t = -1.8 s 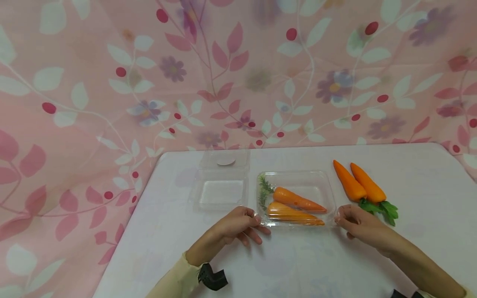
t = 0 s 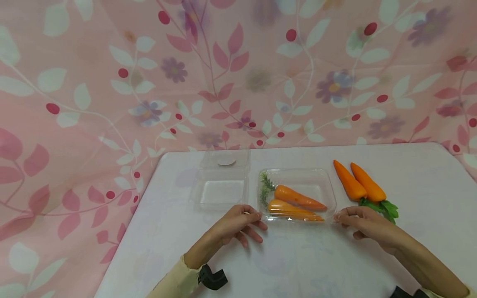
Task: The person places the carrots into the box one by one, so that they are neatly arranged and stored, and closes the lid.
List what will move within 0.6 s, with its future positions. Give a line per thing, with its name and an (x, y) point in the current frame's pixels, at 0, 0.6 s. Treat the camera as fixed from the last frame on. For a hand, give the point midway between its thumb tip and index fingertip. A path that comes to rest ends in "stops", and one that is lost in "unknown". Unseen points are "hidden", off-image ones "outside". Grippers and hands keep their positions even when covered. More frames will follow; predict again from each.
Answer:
clear plastic box with two feathery-leaved carrots: (297, 195) (295, 184)
right hand: (337, 221) (332, 206)

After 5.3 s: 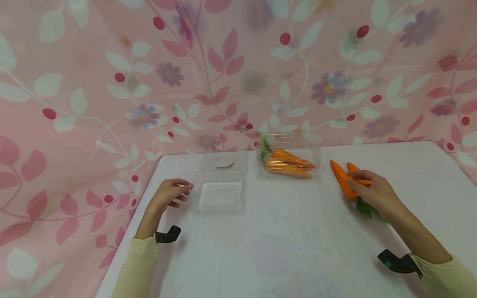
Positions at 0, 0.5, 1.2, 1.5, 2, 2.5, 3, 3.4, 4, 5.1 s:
clear plastic clamshell box with round label: (221, 183) (221, 185) (220, 206) (224, 217) (243, 232) (264, 237) (276, 234) (282, 230) stops
left hand: (189, 186) (189, 191) (185, 211) (186, 220) (204, 231) (225, 238) (240, 237) (247, 235) stops
right hand: (347, 177) (346, 178) (345, 179) (346, 179) (345, 180) (346, 181) (348, 180) (351, 180) (356, 177) (367, 181)

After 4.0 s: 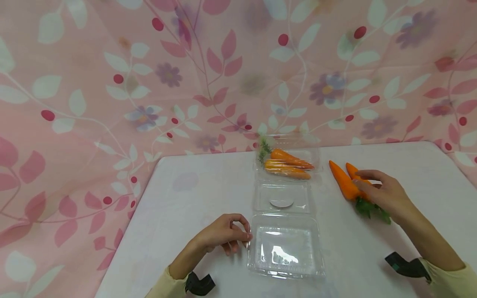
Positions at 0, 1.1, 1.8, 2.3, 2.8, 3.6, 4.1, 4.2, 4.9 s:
orange carrot with broad green leaves: (361, 182) (361, 182) (369, 186) (377, 185) (386, 191) stops
right hand: (355, 177) (365, 181) (375, 188) (386, 188) (397, 186) (396, 183) (388, 183) (387, 184) (388, 189)

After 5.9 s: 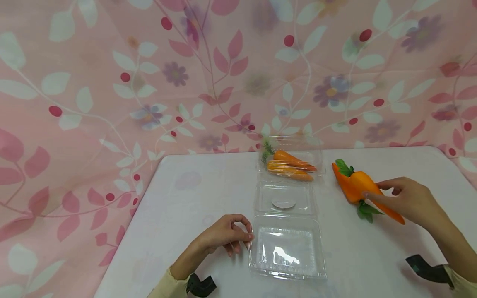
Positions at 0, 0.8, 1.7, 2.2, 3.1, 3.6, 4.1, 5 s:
orange carrot with broad green leaves: (373, 195) (340, 208) (304, 231) (293, 241) (282, 252) stops
right hand: (372, 194) (333, 208) (295, 234) (285, 245) (275, 258) (278, 256) (287, 238) (317, 207)

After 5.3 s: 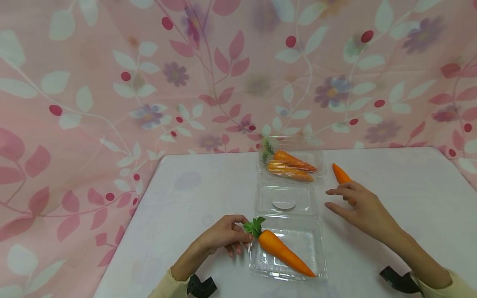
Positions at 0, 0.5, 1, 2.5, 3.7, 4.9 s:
orange carrot with broad green leaves: (344, 177) (344, 177) (347, 185) (352, 189) (367, 203) (365, 203)
right hand: (326, 203) (340, 195) (347, 189) (361, 192) (365, 192) (367, 200)

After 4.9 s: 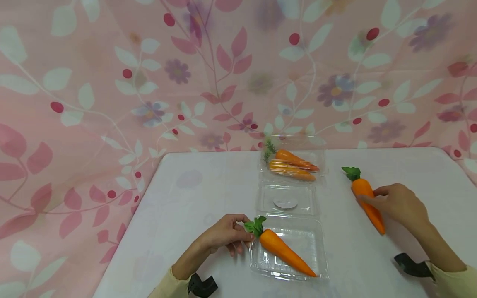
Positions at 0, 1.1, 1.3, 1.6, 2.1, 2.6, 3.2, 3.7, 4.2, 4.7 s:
orange carrot with broad green leaves: (368, 204) (371, 201) (363, 203) (346, 211) (320, 219) (303, 232) (293, 237) stops
right hand: (370, 200) (368, 195) (359, 198) (339, 205) (311, 216) (294, 231) (284, 238) (285, 244) (289, 235) (307, 213)

